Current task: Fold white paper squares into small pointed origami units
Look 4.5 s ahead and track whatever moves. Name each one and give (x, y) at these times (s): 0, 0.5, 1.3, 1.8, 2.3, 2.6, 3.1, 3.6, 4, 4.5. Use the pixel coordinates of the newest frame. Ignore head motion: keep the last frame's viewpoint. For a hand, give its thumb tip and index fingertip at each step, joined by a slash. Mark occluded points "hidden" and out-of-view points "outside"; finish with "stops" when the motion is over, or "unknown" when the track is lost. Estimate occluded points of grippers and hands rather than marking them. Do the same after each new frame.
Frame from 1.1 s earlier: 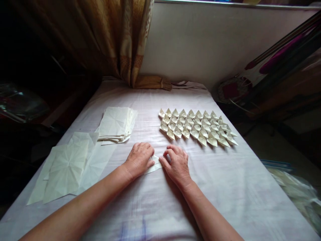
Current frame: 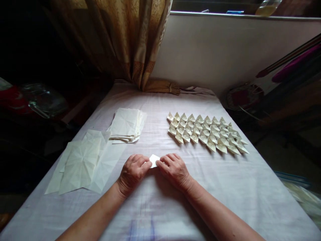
left hand: (148, 163)/(151, 165) (147, 166)/(147, 168) (146, 163)/(146, 163) (149, 165)/(147, 166) (144, 166)/(144, 167) (146, 166)/(146, 161) (151, 166)/(151, 162) (153, 165)/(154, 166) stops
right hand: (159, 162)/(158, 165) (163, 163)/(164, 165) (164, 161)/(162, 160) (158, 162)/(161, 164) (165, 161)/(166, 161) (165, 162)/(165, 161) (164, 164)/(163, 161) (168, 163)/(167, 163) (166, 163)/(163, 162) (165, 165)/(162, 167)

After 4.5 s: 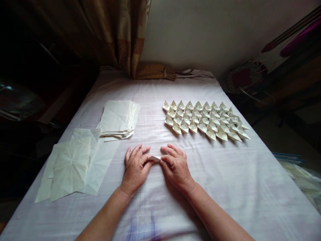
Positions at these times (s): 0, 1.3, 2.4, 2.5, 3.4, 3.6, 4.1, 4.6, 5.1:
left hand: (151, 160)/(153, 159) (142, 160)/(144, 161) (143, 158)/(143, 159) (143, 158)/(143, 159) (145, 161)/(147, 161) (145, 165)/(149, 165) (146, 166)/(151, 166) (142, 165)/(145, 163) (144, 165)/(146, 166)

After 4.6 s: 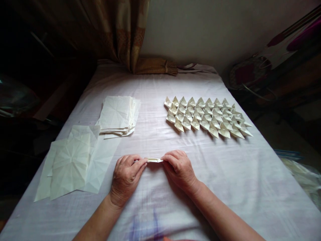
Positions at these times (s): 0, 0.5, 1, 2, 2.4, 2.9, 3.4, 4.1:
small folded white paper: (154, 161) (155, 161) (155, 157) (154, 152) (154, 157) (151, 159) (156, 148) (154, 151)
left hand: (144, 163)/(147, 161) (146, 164)/(148, 164) (146, 160)/(145, 162) (163, 152)/(157, 152) (162, 153)/(158, 153) (160, 152)/(157, 154) (153, 151)/(150, 144) (147, 144)/(144, 145)
right hand: (163, 160)/(161, 162) (163, 161)/(161, 163) (163, 159)/(163, 162) (160, 151)/(164, 146) (161, 153)/(160, 154) (163, 155)/(157, 158) (168, 150)/(167, 154) (163, 150)/(165, 154)

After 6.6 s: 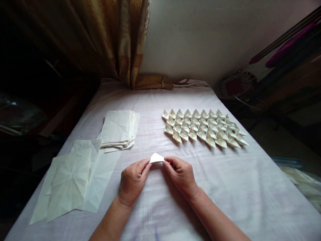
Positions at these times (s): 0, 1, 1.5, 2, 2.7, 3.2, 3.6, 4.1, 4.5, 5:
small folded white paper: (156, 159) (154, 159) (151, 157) (151, 159) (154, 162) (155, 163) (157, 169) (151, 160) (152, 160) (153, 162)
left hand: (149, 165)/(151, 161) (148, 163)/(150, 159) (153, 161)/(155, 160) (155, 164)/(153, 159) (157, 168)/(156, 162) (157, 166)/(157, 166) (158, 169)/(157, 173) (154, 162)/(154, 166) stops
right hand: (165, 161)/(163, 162) (160, 160)/(158, 159) (154, 164)/(149, 162) (161, 157)/(158, 155) (155, 154)/(158, 161) (155, 153)/(157, 160) (149, 162)/(153, 166) (158, 151)/(157, 160) (155, 162)/(160, 170) (156, 160)/(160, 169)

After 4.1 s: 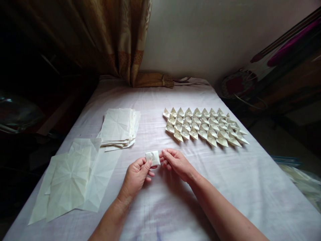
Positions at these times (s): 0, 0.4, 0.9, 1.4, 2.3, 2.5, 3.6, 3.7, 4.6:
small folded white paper: (152, 159) (153, 158) (154, 160) (155, 162) (154, 160) (153, 157) (156, 162) (157, 161) (160, 160)
left hand: (155, 161)/(155, 164) (156, 160)/(156, 163) (157, 161)/(156, 164) (158, 163)/(156, 167) (157, 163)/(155, 162) (155, 161)/(153, 159) (144, 159)/(147, 152) (148, 163)/(153, 156) (155, 177)/(161, 160)
right hand: (159, 149)/(158, 158) (156, 160)/(162, 169) (158, 158)/(161, 168) (158, 154)/(166, 167) (156, 154)/(158, 164) (156, 158)/(159, 165) (161, 157)/(163, 164) (163, 156)/(164, 162) (166, 175)/(158, 167)

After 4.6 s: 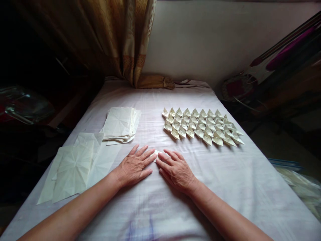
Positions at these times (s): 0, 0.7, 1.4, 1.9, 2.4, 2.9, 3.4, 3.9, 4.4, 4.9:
left hand: (151, 171)/(157, 156) (156, 171)/(160, 159) (156, 168)/(157, 164) (158, 169)/(155, 163) (150, 159)/(151, 161) (150, 157)/(150, 159) (148, 157)/(149, 160) (150, 156)/(149, 159) (148, 157)/(148, 157) (148, 157)/(156, 152)
right hand: (161, 170)/(155, 162) (163, 168)/(158, 161) (161, 169)/(159, 168) (160, 166)/(158, 164) (161, 159)/(161, 162) (161, 156)/(162, 160) (162, 155)/(163, 160) (162, 154)/(163, 159) (160, 155)/(160, 157) (164, 156)/(165, 157)

